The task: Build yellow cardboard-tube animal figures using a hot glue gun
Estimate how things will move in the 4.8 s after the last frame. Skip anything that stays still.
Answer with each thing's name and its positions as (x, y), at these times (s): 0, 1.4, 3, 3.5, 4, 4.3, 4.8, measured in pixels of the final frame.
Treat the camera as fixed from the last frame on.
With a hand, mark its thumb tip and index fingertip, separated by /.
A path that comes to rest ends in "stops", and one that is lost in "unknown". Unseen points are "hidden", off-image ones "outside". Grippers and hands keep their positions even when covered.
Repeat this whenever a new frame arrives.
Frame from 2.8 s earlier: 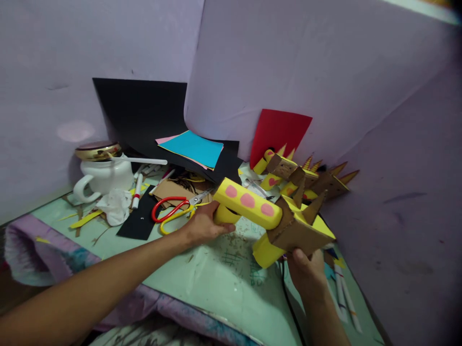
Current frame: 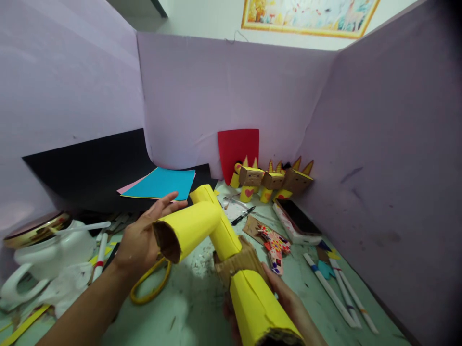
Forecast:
yellow cardboard-tube animal with pink spots: (230, 256) (248, 248) (235, 243) (233, 243) (230, 243) stops
floral-patterned hot glue gun: (274, 246) hidden (374, 275) (259, 301) (250, 291) (240, 290) (243, 286)
left hand: (162, 201)/(175, 195) (197, 276)/(202, 236) (197, 239)/(196, 225) stops
right hand: (260, 265)/(234, 270) (268, 272)/(267, 260) (325, 278)/(332, 273) (239, 325)/(242, 315) (237, 307)/(241, 291) (234, 305)/(238, 286) (233, 299)/(240, 285)

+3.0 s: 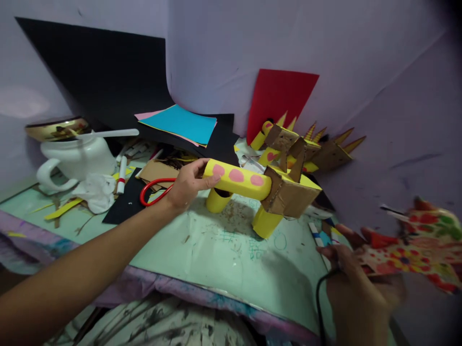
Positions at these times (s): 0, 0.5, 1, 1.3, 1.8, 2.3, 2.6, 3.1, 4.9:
floral-patterned hot glue gun: (413, 252) (272, 243) (259, 234) (251, 230) (253, 229) (254, 229) (256, 229) (254, 230) (295, 232)
right hand: (346, 241)/(351, 240) (249, 254)/(250, 248) (245, 242)/(249, 232) (243, 240)/(248, 228) (243, 236)/(249, 228) (242, 236)/(248, 230) (244, 237)/(250, 231) (244, 233)/(253, 232) (295, 225)/(299, 225)

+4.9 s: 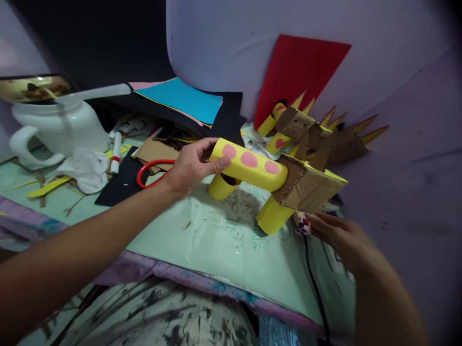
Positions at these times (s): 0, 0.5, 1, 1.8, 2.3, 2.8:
yellow cardboard-tube animal with pink spots: (279, 182) (277, 178) (284, 180) (298, 176) (299, 176) (296, 181)
floral-patterned hot glue gun: (302, 223) (295, 230) stops
left hand: (236, 159)/(230, 146) (233, 163)/(228, 145) (225, 197)/(227, 178) (245, 188)/(237, 174) (245, 185)/(236, 175) (242, 191)/(238, 175)
right hand: (302, 215)/(305, 216) (303, 192)/(295, 167) (306, 193)/(307, 173) (323, 190)/(315, 170) (310, 200)/(310, 179) (302, 207)/(308, 188)

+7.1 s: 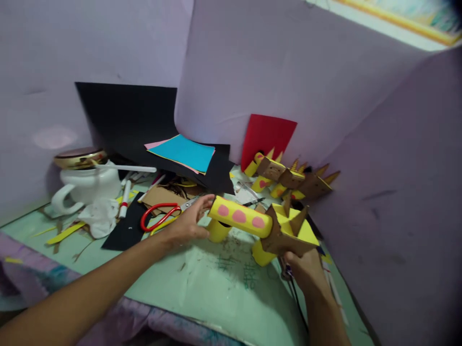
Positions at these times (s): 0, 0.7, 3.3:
left hand: (214, 235)/(216, 198) (222, 240)/(224, 220) unknown
right hand: (280, 248)/(275, 241) (268, 258)/(267, 242) (284, 253)/(287, 213)

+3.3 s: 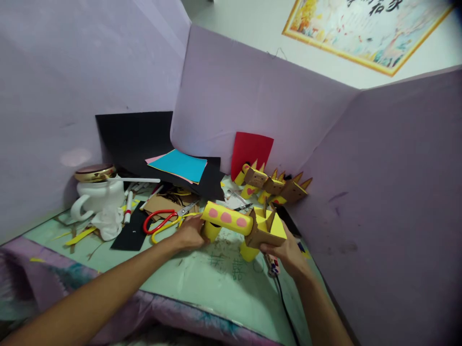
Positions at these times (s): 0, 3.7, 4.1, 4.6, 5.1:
yellow cardboard-tube animal with pink spots: (247, 228) (212, 189) (210, 182) (211, 186) (214, 188)
floral-patterned hot glue gun: (272, 263) (272, 263) (272, 246) (293, 232) (278, 222)
right hand: (261, 244)/(265, 213) (285, 216)/(287, 207) (274, 245)/(280, 264) (282, 239)/(282, 241) (267, 232)/(264, 227)

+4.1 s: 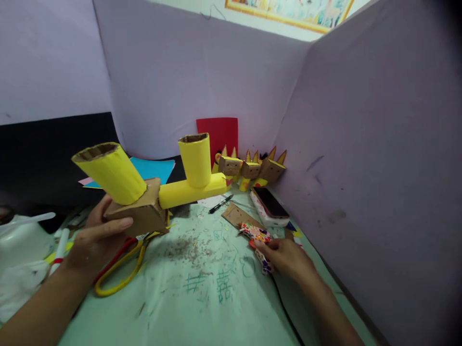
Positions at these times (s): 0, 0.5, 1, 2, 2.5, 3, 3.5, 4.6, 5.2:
yellow cardboard-tube animal with pink spots: (155, 192) (160, 196) (164, 198) (172, 203) (173, 204) (172, 204) (168, 213) (175, 222) (174, 222)
floral-patterned hot glue gun: (259, 240) (276, 220) (252, 218) (242, 221) (256, 218) (257, 215) (258, 218) (246, 241) (246, 241)
left hand: (138, 218)/(134, 191) (136, 213)/(145, 188) unknown
right hand: (260, 240)/(272, 259) (265, 234)/(266, 234) (239, 238)/(237, 230) (225, 236)/(227, 241) (237, 233)/(239, 242) (239, 231)/(242, 243) (251, 223)/(255, 226) (208, 198)/(211, 169) (205, 203)/(210, 178)

